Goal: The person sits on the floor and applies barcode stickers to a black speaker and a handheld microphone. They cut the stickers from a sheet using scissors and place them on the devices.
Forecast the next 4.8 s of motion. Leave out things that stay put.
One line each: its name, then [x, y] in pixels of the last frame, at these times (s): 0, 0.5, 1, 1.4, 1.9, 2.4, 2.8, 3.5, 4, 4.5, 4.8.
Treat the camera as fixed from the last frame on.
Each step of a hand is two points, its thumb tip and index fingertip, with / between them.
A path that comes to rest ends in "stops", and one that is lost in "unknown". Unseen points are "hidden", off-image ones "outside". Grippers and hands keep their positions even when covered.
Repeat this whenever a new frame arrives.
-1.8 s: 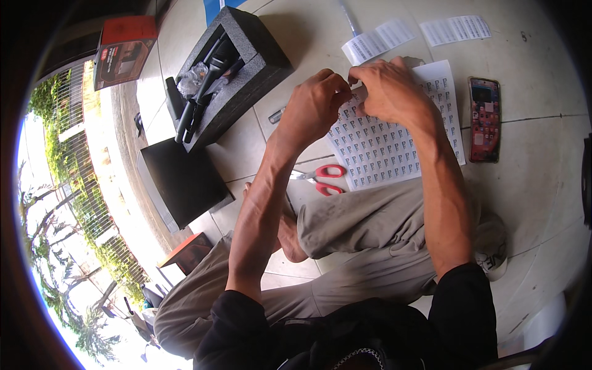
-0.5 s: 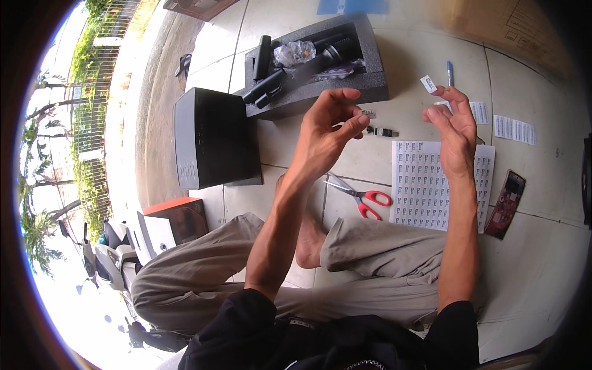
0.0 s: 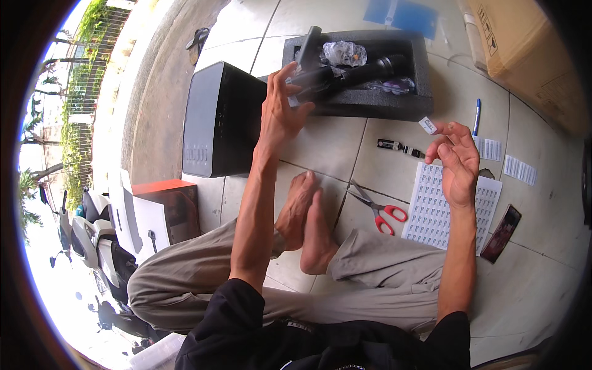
black handheld microphone: [352, 77] [341, 74] [351, 69] [405, 141] [450, 142] [453, 142] [452, 141] [452, 141] [439, 141] [435, 154] [435, 140]
small white sticker: [296, 68] [289, 50] [256, 72] [347, 106] [450, 165] [451, 163] [449, 160] [450, 161] [421, 161] [416, 171] [427, 145]
small white sticker: [427, 125] [310, 106] [352, 107] [400, 112] [458, 125] [464, 131] [465, 132] [464, 131] [455, 127] [449, 128] [447, 124]
left hand: [310, 106]/[294, 64] [305, 73]/[272, 34] [254, 83]/[234, 57] [339, 110]/[334, 94] [449, 171]/[432, 155] [449, 172]/[435, 153] [447, 168]/[433, 149] [452, 170]/[428, 126] [434, 144]/[411, 141] [425, 191]/[410, 159] [303, 89]/[283, 69]
right hand: [443, 147]/[445, 121] [363, 77]/[333, 92] [361, 62]/[338, 58] [417, 149]/[403, 124] [475, 152]/[452, 133] [478, 153]/[457, 139] [481, 153]/[458, 139] [479, 154]/[458, 139] [465, 157]/[443, 136] [455, 169]/[447, 138] [468, 148]/[451, 132]

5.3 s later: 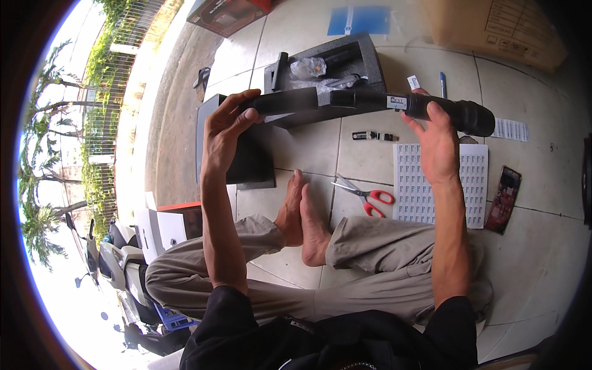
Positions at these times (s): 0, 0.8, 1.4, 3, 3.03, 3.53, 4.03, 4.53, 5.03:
black handheld microphone: [412, 105] [407, 109] [401, 111] hidden hidden [268, 109] stops
black handheld microphone: hidden hidden hidden [330, 78] [330, 75] [339, 69] [340, 66] [340, 64] [341, 61]
black microphone battery cover tube: [283, 102] [377, 106] [376, 110] hidden hidden hidden hidden hidden hidden
small white sticker: [413, 82] [415, 77] [413, 79] [416, 117] [418, 114] [359, 50] [330, 44] [323, 47] [352, 45]
left hand: [255, 111]/[256, 94] [330, 93]/[325, 75] [333, 119]/[330, 105] [327, 69]/[324, 69] [327, 70]/[324, 69] [327, 74]/[326, 69] [321, 51]/[329, 58] [311, 50]/[310, 49] [329, 68]/[329, 64]
right hand: [435, 105]/[419, 93] [431, 112]/[415, 90] [430, 113]/[412, 90] [428, 127]/[426, 120] [429, 125]/[427, 119] [365, 48]/[370, 43] [340, 48]/[342, 38] [327, 47]/[334, 34] [353, 44]/[365, 41]

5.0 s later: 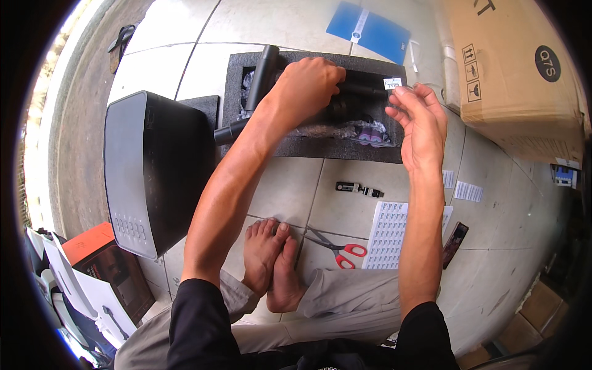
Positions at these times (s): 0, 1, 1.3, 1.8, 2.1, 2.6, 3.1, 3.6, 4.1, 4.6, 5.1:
black handheld microphone: [352, 85] [338, 70] [338, 71] [339, 72] [340, 72] [340, 72] [339, 70] [338, 71] [337, 69] [350, 69] [338, 70]
black microphone battery cover tube: [263, 77] [263, 77] [263, 77] [263, 77] [263, 77] [263, 77] [263, 77] [263, 77] [263, 77] [258, 87] [449, 31]
small white sticker: [392, 83] [352, 69] stops
left hand: [331, 88]/[332, 81] [333, 85]/[331, 59] [334, 85]/[332, 58] [334, 85]/[336, 62] [334, 85]/[342, 63] [336, 84]/[345, 63] [335, 84]/[335, 57] [333, 85]/[328, 55] [332, 82]/[324, 52] [331, 77]/[333, 60] [333, 84]/[333, 58]
right hand: [401, 88]/[408, 86] [358, 71]/[373, 69] [360, 71]/[375, 70] [360, 71]/[374, 70] [359, 71]/[374, 70] [360, 70]/[375, 71] [344, 68]/[377, 63] [350, 61]/[371, 61] [368, 61]/[376, 60] [249, 64]/[281, 47] [473, 27]/[473, 19]

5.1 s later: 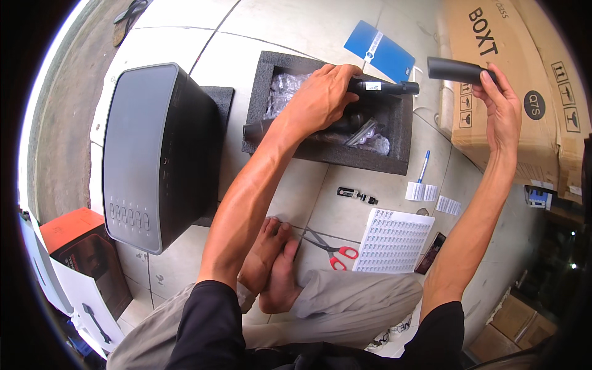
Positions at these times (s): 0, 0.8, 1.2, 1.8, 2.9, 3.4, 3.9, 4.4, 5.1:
black handheld microphone: [259, 130] [259, 130] [259, 130] [259, 130] [259, 130] [259, 130] [259, 130] [329, 118] [396, 131]
black handheld microphone: [359, 86] [352, 88] [352, 87] [351, 89] [334, 85] [330, 86] hidden hidden hidden
black microphone battery cover tube: [460, 71] [385, 90] [386, 89] [380, 91] hidden hidden hidden hidden hidden
bubble wrap sleeve: [289, 86] [289, 86] [289, 86] [289, 86] [361, 87] [361, 91] [384, 108] [340, 125] [340, 125]
purple batteries in plastic bag: [366, 134] [366, 134] [366, 134] [366, 134] hidden [343, 117] [373, 132] [380, 119] hidden
left hand: [352, 97]/[358, 75] [354, 97]/[355, 67] [354, 97]/[355, 67] [356, 97]/[356, 67] [372, 116]/[366, 112] [385, 127]/[368, 116] [353, 124]/[350, 104] [295, 121]/[293, 96] [375, 102]/[401, 77]
right hand: [480, 71]/[479, 62] [415, 80]/[411, 76] [419, 80]/[415, 79] [412, 84]/[408, 88] [406, 88]/[400, 84] [396, 94]/[395, 86] [394, 111]/[387, 104] [371, 131]/[389, 101] [347, 131]/[358, 94]

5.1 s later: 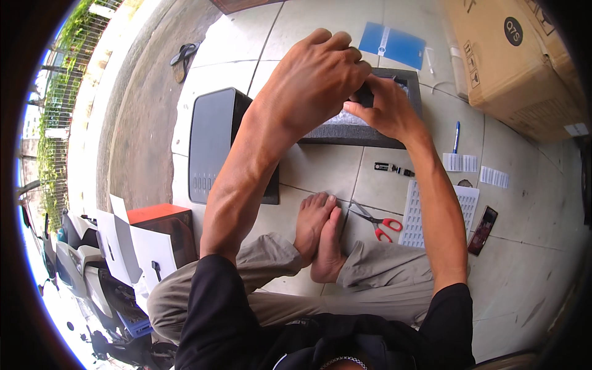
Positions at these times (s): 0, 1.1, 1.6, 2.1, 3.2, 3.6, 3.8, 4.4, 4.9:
black handheld microphone: [364, 93] [397, 44] [459, 54] [496, 84] [464, 115] [468, 110] [461, 107] [420, 94] [433, 77]
bubble wrap sleeve: [342, 118] [366, 113] [367, 110] [384, 112] [394, 127] [391, 114] [409, 114] [409, 115] [436, 72]
left hand: [346, 80]/[356, 58] [346, 119]/[344, 111] [338, 110]/[329, 105] [360, 100]/[357, 100] [392, 113]/[390, 107] [394, 110]/[394, 106] [405, 107]/[403, 102] [463, 26]/[457, 43] [308, 112]/[328, 79]
right hand: [350, 108]/[354, 81] [361, 68]/[374, 59] [450, 46]/[440, 41] [494, 96]/[495, 71] [448, 137]/[458, 111] [448, 125]/[458, 107] [434, 131]/[446, 106] [403, 87]/[445, 50] [446, 49]/[443, 50]

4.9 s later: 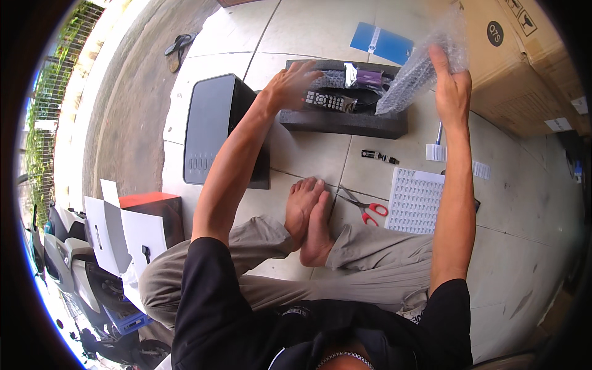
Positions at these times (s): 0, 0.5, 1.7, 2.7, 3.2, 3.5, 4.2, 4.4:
black handheld microphone: [418, 72] [353, 63] [355, 107] hidden hidden hidden hidden hidden
bubble wrap sleeve: [421, 67] [359, 63] [330, 108] [345, 107] stops
purple batteries in plastic bag: [365, 78] [365, 78] [365, 78] [365, 78] [375, 94] [387, 81] stops
black remote control: [328, 101] [317, 82] [331, 87] [334, 91] [334, 91] [334, 91] hidden hidden
dark grey foam tray: [344, 99] [344, 99] [344, 99] [345, 99] [346, 95] [349, 94] [373, 82] [373, 82]
barcode sticker strip: [437, 153] [437, 153] [437, 153] [437, 153] [437, 153] [437, 153] [458, 156] [457, 158]
left hand: [300, 101]/[321, 71] [325, 97]/[332, 72] [320, 92]/[331, 72] [311, 108]/[306, 98] [324, 118]/[310, 110] [330, 123]/[333, 104] [420, 156]/[424, 141] [425, 154]/[421, 142]
right hand: [430, 46]/[428, 47] [365, 40]/[366, 33] [314, 108]/[310, 97] [362, 106]/[362, 91] [387, 102]/[383, 90] [421, 131]/[421, 125] [422, 163]/[422, 159] [457, 156]/[456, 155]

